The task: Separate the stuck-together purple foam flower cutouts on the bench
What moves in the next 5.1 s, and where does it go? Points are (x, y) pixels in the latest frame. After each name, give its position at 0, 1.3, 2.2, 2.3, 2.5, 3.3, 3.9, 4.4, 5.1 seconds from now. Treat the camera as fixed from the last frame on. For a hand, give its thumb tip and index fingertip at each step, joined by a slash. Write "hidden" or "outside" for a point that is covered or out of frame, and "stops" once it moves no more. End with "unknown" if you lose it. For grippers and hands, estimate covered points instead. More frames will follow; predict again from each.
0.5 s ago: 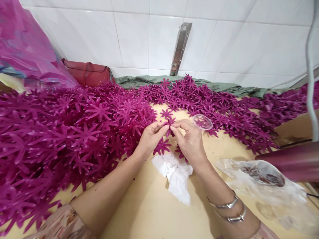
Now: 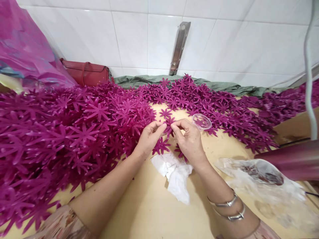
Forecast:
purple foam flower cutout: (169, 127) (177, 125) (182, 118) (165, 125) hidden hidden hidden hidden hidden
purple foam flower cutout: (161, 146) (161, 146) (161, 146) (165, 143) (170, 140) (166, 122) (169, 126) (172, 124) (168, 126)
left hand: (170, 124)/(165, 129) (158, 122)/(154, 119) (176, 135)/(175, 133) (179, 143)/(178, 140) (178, 143)/(178, 144) (171, 127)/(165, 115) (171, 127)/(166, 117) (174, 128)/(169, 120) (168, 124)/(162, 127)
right hand: (173, 125)/(172, 130) (196, 113)/(181, 115) (180, 119)/(182, 106) (170, 126)/(173, 105) (172, 124)/(172, 112) (173, 123)/(172, 123) (176, 123)/(173, 125) (177, 122)/(177, 127) (174, 123)/(174, 126)

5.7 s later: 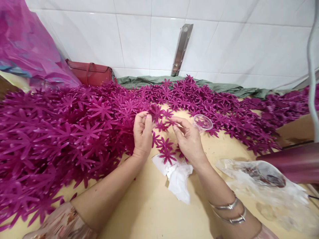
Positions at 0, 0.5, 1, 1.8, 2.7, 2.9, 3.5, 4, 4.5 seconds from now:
purple foam flower cutout: (156, 113) (166, 121) (167, 122) hidden hidden hidden hidden hidden hidden
purple foam flower cutout: (167, 156) (167, 152) (172, 126) (169, 128) (168, 128) (170, 128) (171, 126) (170, 128) (167, 128)
left hand: (153, 114)/(149, 117) (158, 120)/(157, 122) (162, 122)/(160, 125) (169, 125)/(165, 128) (168, 125)/(164, 128) (170, 126)/(166, 129) (152, 118)/(150, 124) (170, 126)/(167, 123) (166, 123)/(164, 130)
right hand: (175, 125)/(172, 120) (167, 142)/(166, 142) (181, 123)/(176, 120) (172, 125)/(171, 128) (169, 126)/(172, 127) (172, 124)/(174, 128) (177, 123)/(173, 119) (175, 124)/(173, 126) (170, 127)/(169, 124)

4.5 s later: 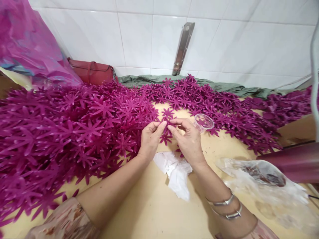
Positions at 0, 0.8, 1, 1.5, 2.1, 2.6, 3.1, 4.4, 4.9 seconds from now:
purple foam flower cutout: (167, 127) (178, 119) (177, 122) (171, 122) (170, 119) (178, 122) (169, 125) (178, 124) (170, 121)
left hand: (167, 122)/(165, 129) (157, 120)/(152, 120) (158, 122)/(155, 121) (168, 122)/(167, 121) (162, 120)/(160, 122) (158, 120)/(160, 117) (158, 120)/(152, 115) (157, 119)/(157, 117) (167, 123)/(166, 124)
right hand: (171, 125)/(170, 123) (192, 113)/(183, 120) (178, 119)/(179, 123) (172, 122)/(175, 127) (178, 120)/(178, 116) (180, 120)/(179, 127) (176, 124)/(174, 123) (176, 120)/(175, 124) (171, 122)/(174, 127)

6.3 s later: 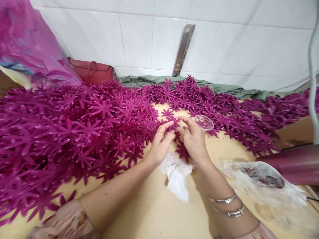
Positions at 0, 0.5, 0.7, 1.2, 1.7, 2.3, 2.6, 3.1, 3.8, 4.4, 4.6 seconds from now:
purple foam flower cutout: (168, 115) (168, 115) (168, 115) (159, 113) (162, 113) (167, 122) (158, 115) (165, 119) (171, 124) (173, 124) (172, 127)
left hand: (173, 132)/(175, 122) (154, 121)/(149, 112) (155, 122)/(149, 111) (167, 128)/(161, 112) (161, 124)/(153, 109) (156, 121)/(153, 110) (160, 123)/(164, 115) (168, 124)/(160, 120) (174, 127)/(169, 123) (173, 127)/(171, 126) (172, 126)/(170, 128)
right hand: (185, 129)/(178, 117) (179, 132)/(172, 119) (175, 130)/(170, 118) (170, 114)/(166, 112) (167, 111)/(165, 107) (170, 126)/(162, 122) (174, 118)/(167, 114) (171, 125)/(169, 121) (177, 124)/(175, 126) (175, 126)/(174, 124) (175, 125)/(174, 127)

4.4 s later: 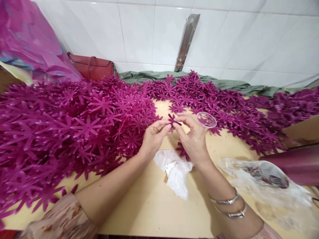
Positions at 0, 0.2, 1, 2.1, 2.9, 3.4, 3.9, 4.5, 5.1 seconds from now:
purple foam flower cutout: (172, 121) (171, 124) (180, 121) (173, 123) (171, 120) (168, 121) (165, 123) (167, 122) (169, 122)
left hand: (173, 125)/(171, 124) (172, 124)/(171, 125) (157, 115)/(154, 114) (173, 124)/(169, 122) (171, 123)/(167, 121) (170, 121)/(168, 124) (164, 118)/(161, 123) (169, 121)/(165, 123) (170, 122)/(168, 125)
right hand: (175, 123)/(174, 121) (175, 123)/(174, 124) (180, 118)/(178, 120) (177, 122)/(176, 124) (174, 122)/(173, 120) (172, 124)/(171, 127) (180, 119)/(178, 123) (171, 124)/(171, 123) (173, 122)/(172, 125)

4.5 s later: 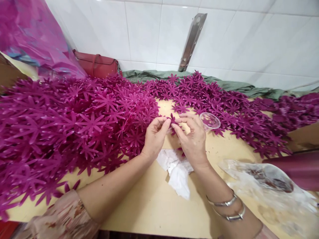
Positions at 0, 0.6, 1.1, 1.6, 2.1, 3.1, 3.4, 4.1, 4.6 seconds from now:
purple foam flower cutout: (172, 121) (173, 121) (169, 121) (168, 116) (175, 123) (172, 123) (174, 124) (182, 121) (183, 122)
left hand: (173, 120)/(169, 122) (175, 121)/(172, 124) (167, 116)/(163, 121) (167, 117)/(161, 118) (175, 122)/(172, 123) (174, 120)/(170, 120) (172, 120)/(168, 121) (162, 115)/(155, 115) (162, 115)/(153, 112)
right hand: (175, 123)/(175, 122) (178, 122)/(177, 125) (188, 116)/(186, 123) (181, 121)/(177, 117) (177, 121)/(178, 124) (174, 123)/(176, 124) (178, 121)/(181, 124) (181, 119)/(182, 121) (181, 118)/(184, 125)

